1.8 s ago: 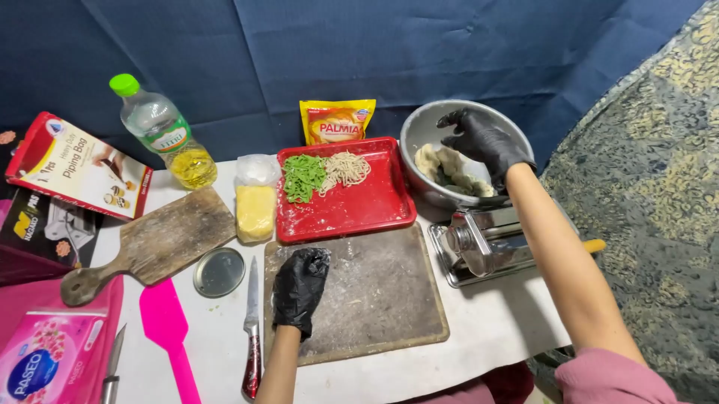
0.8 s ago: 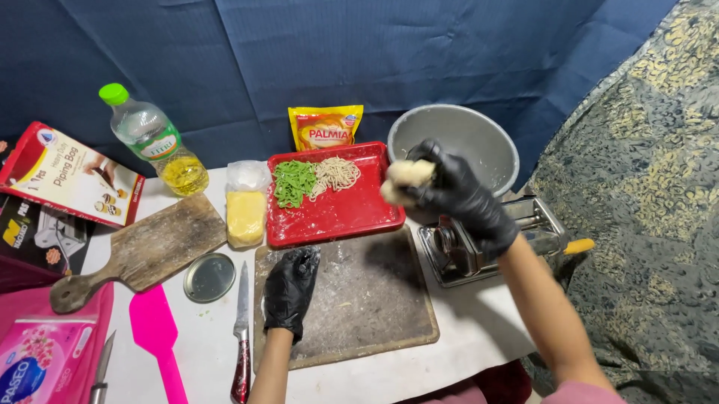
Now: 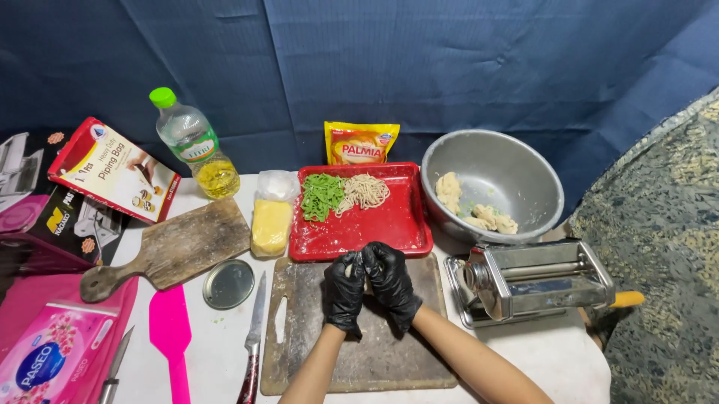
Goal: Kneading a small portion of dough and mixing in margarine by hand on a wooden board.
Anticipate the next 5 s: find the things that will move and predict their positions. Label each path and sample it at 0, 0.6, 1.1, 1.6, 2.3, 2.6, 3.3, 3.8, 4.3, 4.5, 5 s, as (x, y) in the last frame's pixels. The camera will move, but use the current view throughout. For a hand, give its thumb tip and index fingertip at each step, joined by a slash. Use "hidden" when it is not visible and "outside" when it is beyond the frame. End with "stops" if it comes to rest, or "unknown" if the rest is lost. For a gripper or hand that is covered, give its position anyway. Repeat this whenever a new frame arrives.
small portion of pale dough: (357, 272) (365, 266) (365, 275) (374, 277) (371, 273) (366, 275) hidden hidden hidden hidden hidden
left hand: (361, 253)/(360, 256) (361, 255)/(353, 248) (352, 261)/(355, 262) (357, 258)/(355, 271) (381, 263)/(375, 256) (370, 254)/(368, 264) (371, 251)/(369, 259) (369, 251)/(368, 257) stops
right hand: (365, 245)/(365, 262) (375, 252)/(375, 254) (364, 250)/(365, 264) (384, 246)/(375, 251) (368, 243)/(366, 248) stops

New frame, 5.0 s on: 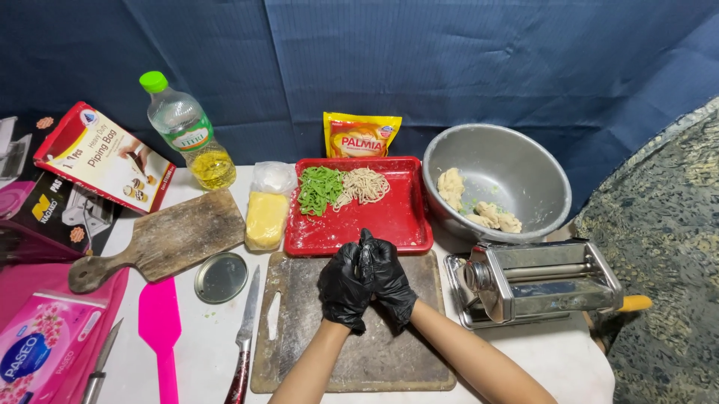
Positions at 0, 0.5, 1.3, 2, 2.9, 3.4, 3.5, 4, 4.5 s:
left hand: (359, 248)/(360, 251) (355, 248)/(358, 250) (363, 249)/(363, 261) (365, 245)/(363, 240) (388, 257)/(377, 248) (374, 245)/(373, 237) (371, 246)/(372, 238) (363, 245)/(370, 252) (358, 239)/(371, 251)
right hand: (363, 243)/(365, 241) (365, 246)/(368, 243) (377, 240)/(375, 253) (386, 239)/(386, 242) (380, 251)/(389, 236) (392, 241)/(390, 247) (400, 238)/(393, 243) (393, 246)/(390, 247) (369, 241)/(372, 248)

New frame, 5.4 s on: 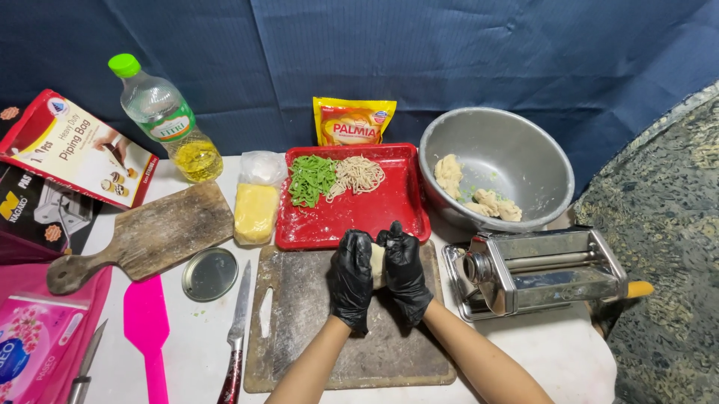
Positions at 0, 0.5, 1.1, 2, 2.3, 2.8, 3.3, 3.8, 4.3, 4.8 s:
small portion of pale dough: (377, 264) (372, 265) (371, 267) (378, 263) (361, 251) (358, 286) (367, 307) (361, 299) (363, 274) (363, 306)
left hand: (364, 236)/(363, 232) (363, 236)/(367, 246) (367, 236)/(366, 242) (371, 237)/(367, 238) (338, 223)/(336, 224) (316, 226)/(339, 238) (362, 300)/(357, 282) (357, 288)/(349, 276) (361, 279)/(356, 258) (371, 333)/(369, 307)
right hand: (383, 232)/(377, 239) (381, 232)/(377, 243) (382, 233)/(374, 243) (392, 229)/(385, 235) (350, 252)/(354, 235) (367, 317)/(371, 306) (371, 303)/(371, 288) (362, 294)/(366, 270) (370, 279)/(376, 255) (370, 342)/(367, 306)

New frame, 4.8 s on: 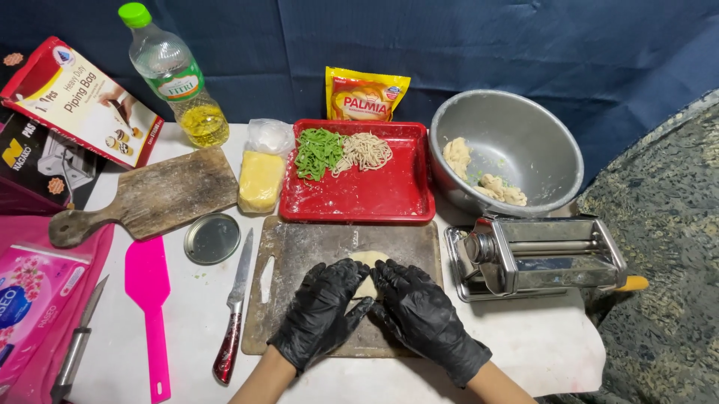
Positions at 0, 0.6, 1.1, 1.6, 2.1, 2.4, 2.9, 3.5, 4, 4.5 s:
small portion of pale dough: (367, 273) (366, 250) (369, 258) (367, 267) (372, 277) (369, 281) (364, 263) (364, 252) (374, 274) (374, 244)
left hand: (374, 299)/(374, 274) (376, 279)/(376, 263) (364, 269)/(364, 259) (367, 261)/(362, 244) (367, 284)/(357, 273) (379, 312)/(371, 297) (384, 295)/(379, 274) (380, 278)/(378, 249) (368, 286)/(361, 272) (364, 254)/(357, 235)
right hand: (372, 308)/(372, 273) (371, 268)/(365, 257) (365, 250)/(382, 257) (369, 261)/(376, 228) (388, 296)/(375, 270) (376, 322)/(374, 282) (372, 304)/(362, 269) (374, 283)/(362, 248) (387, 275)/(378, 263) (379, 272)/(373, 261)

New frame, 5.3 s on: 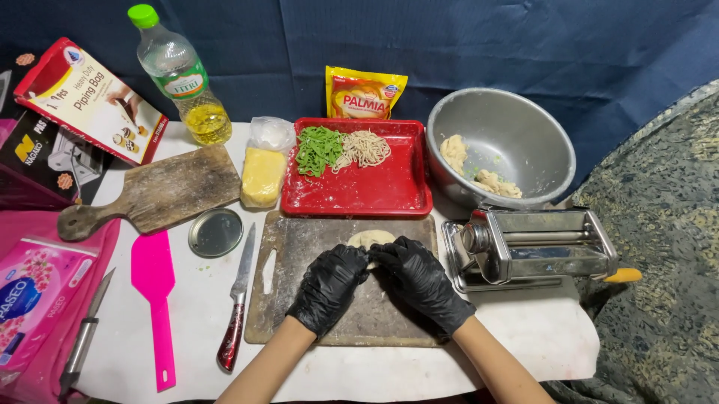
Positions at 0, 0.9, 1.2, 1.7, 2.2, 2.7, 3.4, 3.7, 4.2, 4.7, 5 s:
small portion of pale dough: (371, 246) (366, 258) (368, 262) (372, 243) (373, 262) (380, 250) (386, 240) (382, 262) (382, 258) (382, 253) (379, 249)
left hand: (369, 271)/(367, 261) (370, 243)/(364, 233) (368, 241)/(359, 248) (359, 220)/(352, 218) (370, 217)/(371, 225) (375, 217)/(368, 217) (389, 223)/(382, 219) (372, 286)/(370, 269) (385, 293)/(375, 260) (386, 276)/(377, 249) (386, 270)/(380, 243)
right hand: (382, 274)/(368, 254) (361, 247)/(364, 230) (369, 241)/(367, 235) (374, 239)/(371, 221) (369, 221)/(372, 235) (382, 216)/(383, 214) (387, 224)/(398, 232) (384, 291)/(385, 273) (393, 287)/(380, 263) (389, 284)/(385, 257) (388, 266)/(385, 235)

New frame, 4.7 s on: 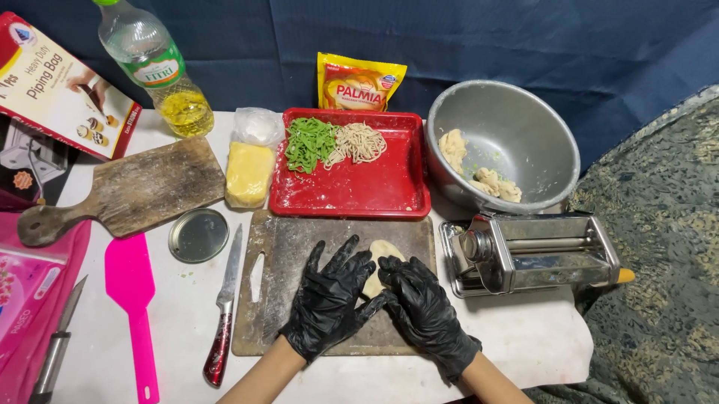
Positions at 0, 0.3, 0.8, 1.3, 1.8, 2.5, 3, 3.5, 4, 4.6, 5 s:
small portion of pale dough: (380, 267) (377, 263) (377, 270) (366, 263) (362, 254) (372, 257) (365, 255) (367, 259) (365, 282) (374, 296) (368, 282)
left hand: (384, 293)/(375, 264) (384, 285)/(377, 255) (371, 303)/(375, 258) (352, 256)/(343, 237) (361, 256)/(355, 237) (356, 245)/(342, 250) (349, 247)/(334, 261) (356, 241)/(340, 251) (356, 259)/(357, 257) (373, 239)/(367, 259) (295, 193)/(272, 169)
right hand: (387, 300)/(383, 272) (386, 283)/(383, 250) (379, 306)/(377, 260) (388, 256)/(388, 235) (371, 271)/(369, 260) (398, 243)/(384, 237) (388, 242)/(379, 237) (379, 255)/(378, 241) (360, 271)/(364, 235) (374, 237)/(375, 260) (365, 239)/(366, 236)

